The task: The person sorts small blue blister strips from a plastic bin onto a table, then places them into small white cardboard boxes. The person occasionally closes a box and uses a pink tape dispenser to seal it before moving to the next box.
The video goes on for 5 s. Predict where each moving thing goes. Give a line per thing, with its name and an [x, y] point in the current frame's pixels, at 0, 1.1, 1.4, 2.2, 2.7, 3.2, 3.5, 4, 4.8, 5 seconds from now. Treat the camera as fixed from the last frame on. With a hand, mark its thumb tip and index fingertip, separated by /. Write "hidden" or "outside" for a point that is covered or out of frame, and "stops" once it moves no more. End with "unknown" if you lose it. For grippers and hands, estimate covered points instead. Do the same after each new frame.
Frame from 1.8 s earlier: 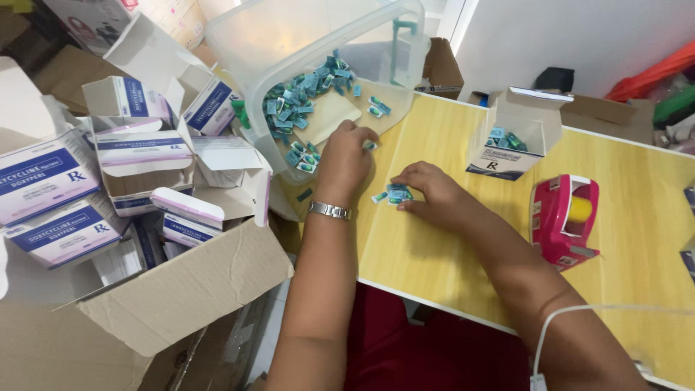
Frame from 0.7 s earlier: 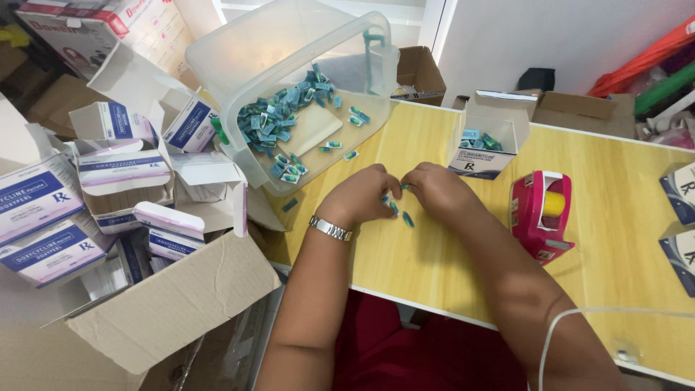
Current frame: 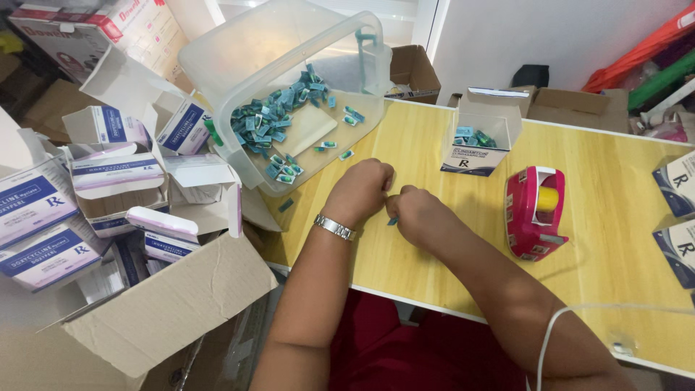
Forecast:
bunch of blue blister strips: [283, 169] [283, 169] [283, 169] [355, 169] [401, 169] [403, 182] [403, 183] [401, 187] [421, 174] [441, 151]
left hand: [381, 191]/[382, 188] [448, 130]/[454, 127] [424, 158]/[429, 152] [322, 150]/[296, 131] [367, 168]/[372, 157] [363, 167]/[365, 157] [375, 180]/[381, 169] [374, 179]/[382, 164] [397, 189]/[403, 171] [414, 193]/[419, 181]
right hand: [404, 217]/[395, 218] [498, 107]/[496, 106] [345, 165]/[332, 155] [344, 171]/[342, 160] [395, 173]/[397, 166] [411, 163]/[408, 160] [413, 166]/[407, 162] [404, 202]/[392, 177] [423, 180]/[422, 173] [445, 154]/[446, 147]

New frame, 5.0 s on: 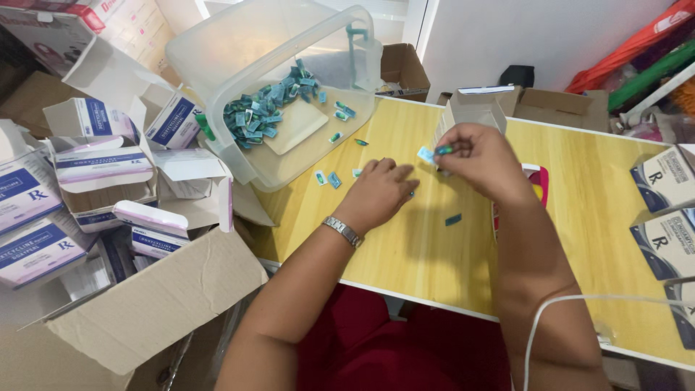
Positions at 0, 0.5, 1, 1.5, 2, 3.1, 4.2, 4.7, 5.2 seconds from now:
bunch of blue blister strips: [329, 179] [329, 179] [345, 179] [360, 178] [335, 187] [398, 204] [452, 83] hidden hidden
left hand: [408, 197]/[413, 184] [434, 164]/[435, 156] [396, 120]/[401, 112] [317, 141]/[323, 134] [307, 138]/[309, 132] [331, 147]/[332, 140] [335, 168]/[325, 147] [346, 165]/[334, 152] [348, 158]/[345, 143]
right hand: [440, 157]/[441, 149] [482, 139]/[489, 123] [483, 173]/[482, 171] [372, 174]/[361, 147] [324, 197]/[327, 184] [386, 208]/[401, 201] [450, 85]/[464, 84] [443, 88]/[456, 98] [358, 160]/[372, 143]

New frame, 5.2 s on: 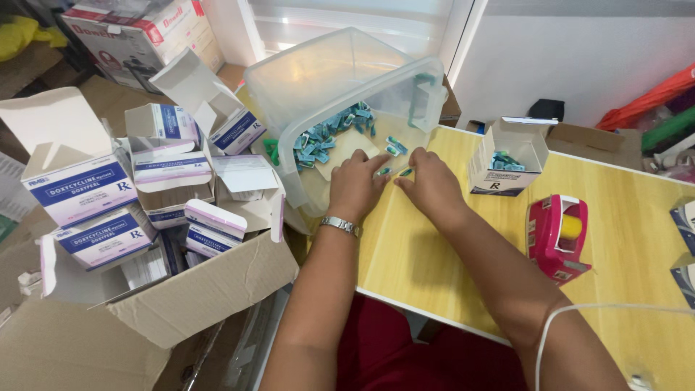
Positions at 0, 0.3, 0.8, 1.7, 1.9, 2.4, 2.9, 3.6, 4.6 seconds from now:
pile of blue blister strips: hidden hidden hidden [362, 191] [382, 213] [423, 211] [424, 218] stops
bunch of blue blister strips: hidden hidden hidden hidden hidden hidden [427, 201] [442, 189] [443, 199]
left hand: [389, 178]/[387, 163] [380, 170]/[379, 167] [362, 152]/[364, 141] [354, 149]/[357, 144] [367, 154]/[370, 149] [403, 196]/[413, 180] [414, 210]/[419, 201] [410, 199]/[418, 189] [415, 201]/[422, 195]
right hand: [398, 181]/[413, 165] [394, 177]/[401, 173] [334, 144]/[340, 115] [359, 197]/[355, 181] [378, 218]/[374, 197] [429, 218]/[424, 188] [433, 203]/[433, 200] [459, 170]/[446, 172] [435, 207]/[441, 199]

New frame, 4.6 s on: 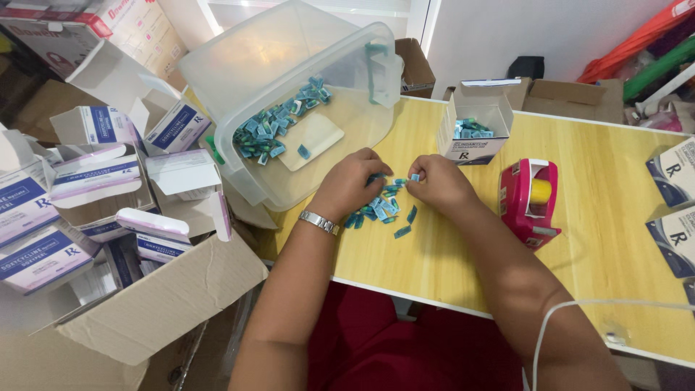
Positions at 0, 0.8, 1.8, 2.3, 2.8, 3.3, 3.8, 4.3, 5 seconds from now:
bunch of blue blister strips: [415, 177] [415, 156] [415, 158] [462, 124] hidden hidden hidden hidden hidden
left hand: [382, 184]/[388, 176] [384, 187]/[387, 183] [376, 151]/[380, 140] [368, 158]/[371, 153] [356, 149]/[359, 144] [361, 153]/[364, 148] [365, 155]/[368, 151] [387, 174]/[392, 152] [381, 161]/[382, 148]
right hand: [407, 186]/[413, 178] [430, 146]/[415, 145] [430, 140]/[411, 136] [483, 99]/[477, 83] [367, 214]/[357, 174] [386, 171]/[383, 161] [418, 133]/[393, 134] [406, 159]/[387, 137] [420, 141]/[389, 135]

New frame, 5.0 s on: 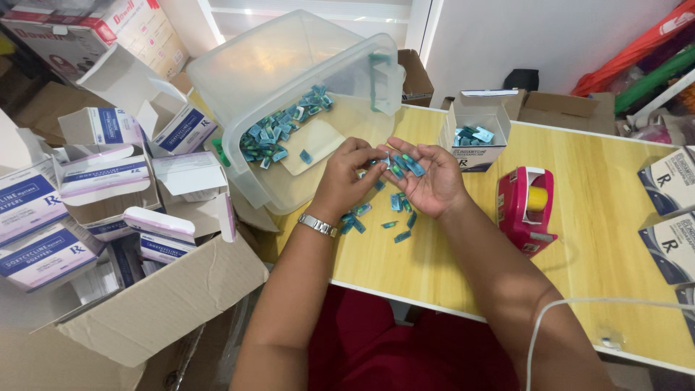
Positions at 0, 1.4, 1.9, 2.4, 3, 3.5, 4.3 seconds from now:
bunch of blue blister strips: [404, 165] [466, 130] hidden hidden hidden hidden hidden
bunch of blue blister strips: hidden [401, 201] [398, 198] [414, 191] [424, 179] [418, 177] [429, 172]
left hand: [384, 167]/[385, 154] [390, 182]/[391, 148] [383, 182]/[389, 149] [386, 184]/[389, 150] [386, 184]/[389, 151] [415, 196]/[419, 160] [397, 216]/[397, 200]
right hand: [422, 148]/[391, 142] [473, 107]/[485, 91] [419, 222]/[386, 209] [406, 201]/[408, 187] [428, 163]/[421, 163] [441, 149]/[409, 156] [459, 146]/[423, 152]

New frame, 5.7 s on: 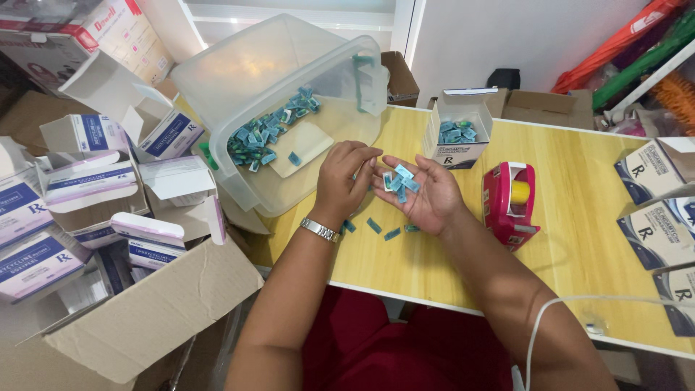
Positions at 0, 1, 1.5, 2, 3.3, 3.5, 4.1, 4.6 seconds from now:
pile of blue blister strips: [348, 218] [348, 218] [349, 214] [346, 223] [331, 194] [331, 194] [331, 194] hidden
bunch of blue blister strips: hidden [392, 230] [383, 221] [401, 217] [399, 186] [399, 187] [413, 175] [400, 194]
left hand: [371, 161]/[377, 152] [342, 158]/[353, 146] [354, 195]/[368, 185] [369, 186]/[374, 181] [392, 180]/[400, 168] [390, 185]/[405, 170] [411, 236]/[407, 224] [393, 186]/[395, 176]
right hand: [417, 159]/[388, 159] [402, 203]/[392, 182] [381, 229]/[374, 215] [399, 211]/[396, 206] [422, 159]/[388, 167] [421, 160]/[386, 169] [450, 153]/[409, 154] [408, 169]/[392, 171]

